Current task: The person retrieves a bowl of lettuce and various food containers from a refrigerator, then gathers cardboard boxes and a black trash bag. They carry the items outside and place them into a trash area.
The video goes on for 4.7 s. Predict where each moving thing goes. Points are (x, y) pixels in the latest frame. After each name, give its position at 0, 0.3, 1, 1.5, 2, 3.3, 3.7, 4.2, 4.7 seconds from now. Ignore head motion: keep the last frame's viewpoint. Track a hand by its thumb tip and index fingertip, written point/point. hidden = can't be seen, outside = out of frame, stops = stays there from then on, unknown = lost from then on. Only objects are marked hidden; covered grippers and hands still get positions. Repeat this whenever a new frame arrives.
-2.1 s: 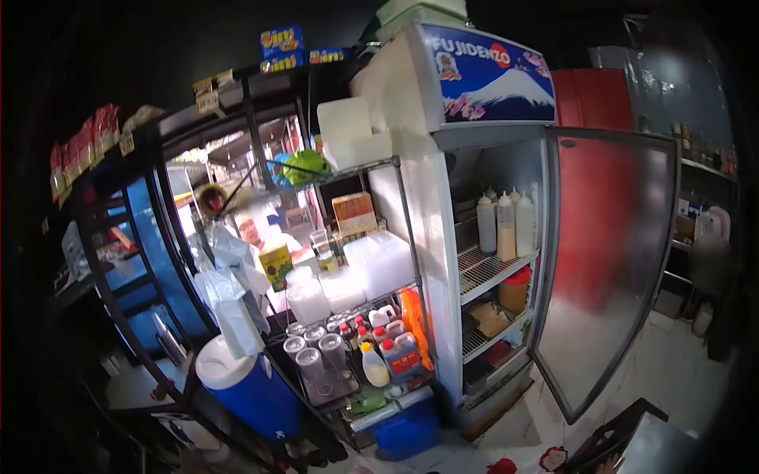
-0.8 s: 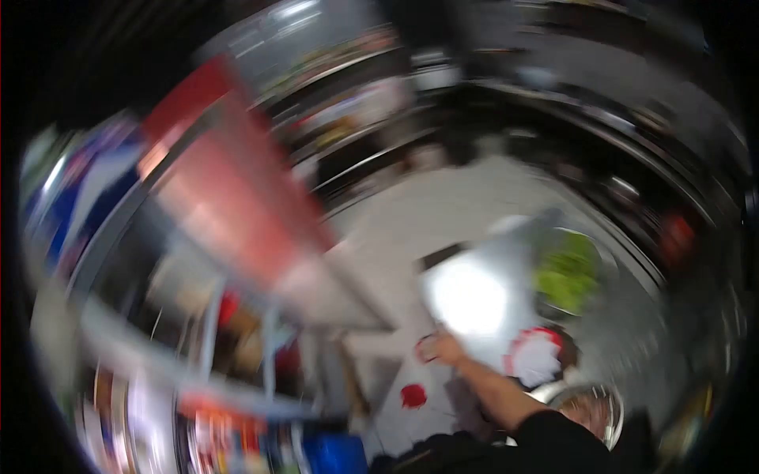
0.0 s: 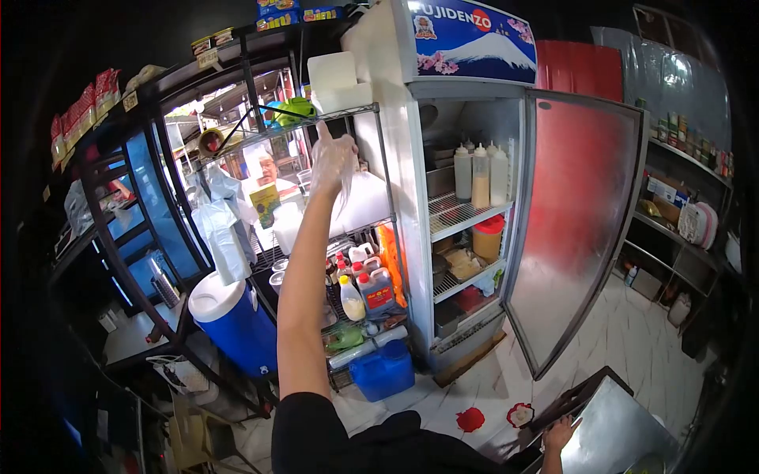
glass refrigerator door: (572, 225) (572, 225) (572, 225) (572, 225) (576, 223) (520, 145) stops
left hand: (350, 139)/(325, 120) (342, 113)/(328, 93) (324, 406)/(315, 408) (388, 362)/(383, 361) (585, 343)/(583, 343) (498, 241)/(499, 239) (471, 215)/(472, 215) (463, 215)/(462, 216) (456, 203)/(452, 201)
right hand: (547, 426)/(553, 422) (546, 426)/(554, 421) (547, 424)/(554, 419) (556, 424)/(559, 419) (561, 421)/(580, 405) (525, 247)/(525, 235) (443, 172)/(443, 164) (402, 154)/(413, 150) (408, 155)/(420, 146)

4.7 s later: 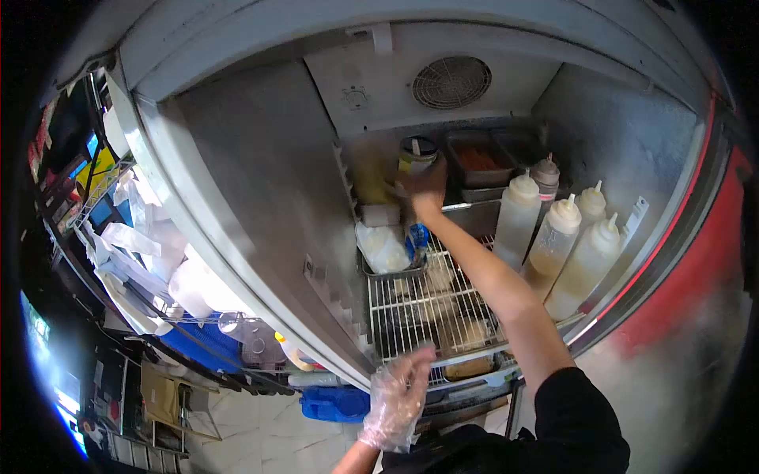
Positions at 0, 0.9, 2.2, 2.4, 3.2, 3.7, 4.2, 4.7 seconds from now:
tin can with yellow-green label: (417, 158) (442, 329) (385, 297) stops
plastic bowl of sliced vegetables: (402, 188) (402, 188) (403, 185) (401, 183) (474, 306) (490, 309) (481, 316) (481, 316)
left hand: (430, 366)/(428, 351) (458, 346)/(430, 306) (405, 313)/(362, 292) (411, 334)/(362, 310) (464, 331)/(452, 301) (454, 343)/(440, 320) (430, 374)/(429, 351) (410, 390)/(408, 369)
right hand: (398, 171)/(438, 149) (468, 346)/(460, 322) (415, 204)/(417, 196) (410, 189)/(410, 185) (517, 334)/(509, 325) (511, 333)/(508, 327) (393, 217)/(398, 198) (365, 183)/(368, 167)

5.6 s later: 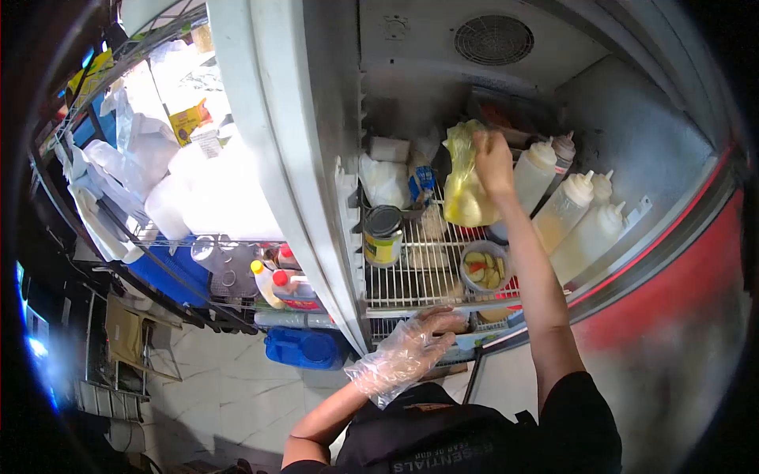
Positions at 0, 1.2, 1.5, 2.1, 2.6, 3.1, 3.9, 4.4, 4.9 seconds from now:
yellow plastic bag of food: (467, 178) (474, 203) stops
small steel pan: (389, 149) (433, 161) (472, 215) (450, 273) (462, 268) (467, 276) (516, 426) outside outside
pack of enoki mushrooms: hidden (425, 149) (460, 212) (448, 260) (399, 264) (382, 306) (428, 267) (486, 458) outside
left hand: (451, 336)/(458, 316) (420, 338)/(424, 317) (448, 288)/(443, 259) (466, 275)/(439, 256) (415, 266)/(391, 247) (403, 305)/(380, 277) (448, 262)/(418, 232) outside outside
right hand: (479, 130)/(483, 134) (447, 186)/(452, 175) (490, 262)/(489, 251) (462, 315)/(461, 309) (467, 314)/(466, 308) (467, 321)/(469, 314) (481, 452)/(489, 452) outside outside

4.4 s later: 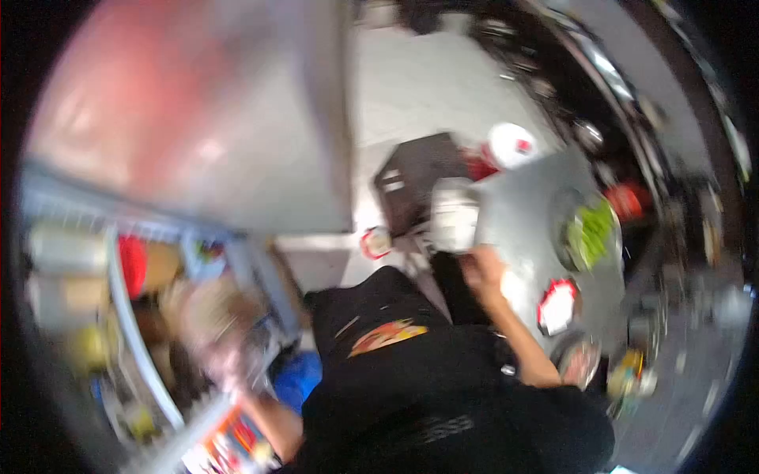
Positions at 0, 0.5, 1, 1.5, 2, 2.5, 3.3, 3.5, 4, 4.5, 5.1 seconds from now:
small steel pan: (454, 214) (549, 277) stops
pack of enoki mushrooms: (211, 314) (512, 243) (514, 235) stops
deep steel food pan: hidden (244, 335) (244, 335) (244, 335) (248, 331) (245, 319) (264, 315) (262, 315) (256, 314) (259, 313) (232, 317)
steel pan lid: hidden (240, 337) (240, 337) (240, 337) (243, 331) (237, 319) (257, 316) (257, 319) (261, 349) (259, 327) (227, 315)
left hand: (264, 301)/(238, 284) (520, 254)/(512, 232) (289, 314)/(289, 309) (252, 344)/(254, 346) (242, 344)/(240, 346) (252, 348)/(256, 347) (253, 316)/(256, 324) (253, 319)/(254, 326) (249, 347)/(252, 347) (252, 329)/(251, 332) (232, 327)/(232, 332)
right hand: (467, 261)/(468, 254) (535, 282)/(546, 268) (434, 274)/(429, 260) (329, 317)/(323, 312) (258, 336)/(259, 326) (259, 310)/(260, 302) (283, 304)/(283, 298) (279, 300)/(282, 299) (278, 291)/(281, 301) (276, 304)/(278, 303) (235, 305)/(236, 298)

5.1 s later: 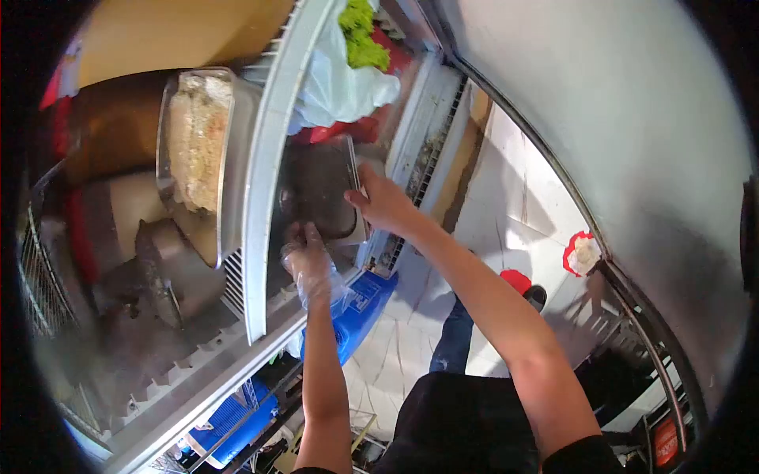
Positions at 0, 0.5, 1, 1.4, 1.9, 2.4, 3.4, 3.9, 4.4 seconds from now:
deep steel food pan: (326, 196) (330, 199) (333, 217) (333, 217) (333, 217) hidden hidden hidden hidden
steel pan lid: (318, 190) (318, 199) (319, 216) (319, 216) (319, 216) hidden hidden hidden hidden
left hand: (310, 221)/(305, 221) (306, 244)/(303, 240) (409, 356)/(422, 348) outside outside/(621, 464) unknown
right hand: (348, 191)/(362, 176) (334, 220)/(353, 176) (568, 366)/(582, 344) unknown

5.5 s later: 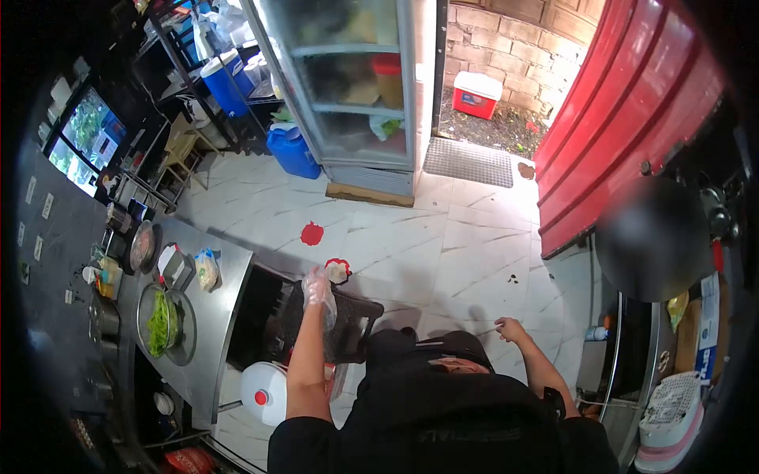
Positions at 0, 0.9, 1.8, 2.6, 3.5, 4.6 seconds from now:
left hand: (326, 270)/(319, 262) (293, 98)/(282, 93) (293, 82)/(296, 74) (500, 198)/(509, 197) (654, 361)/(659, 356) (713, 344)/(712, 343)
right hand: (497, 324)/(495, 319) (432, 183)/(431, 178) (411, 175)/(413, 174) (452, 366)/(456, 364) (481, 437)/(480, 442) (641, 462)/(645, 463)

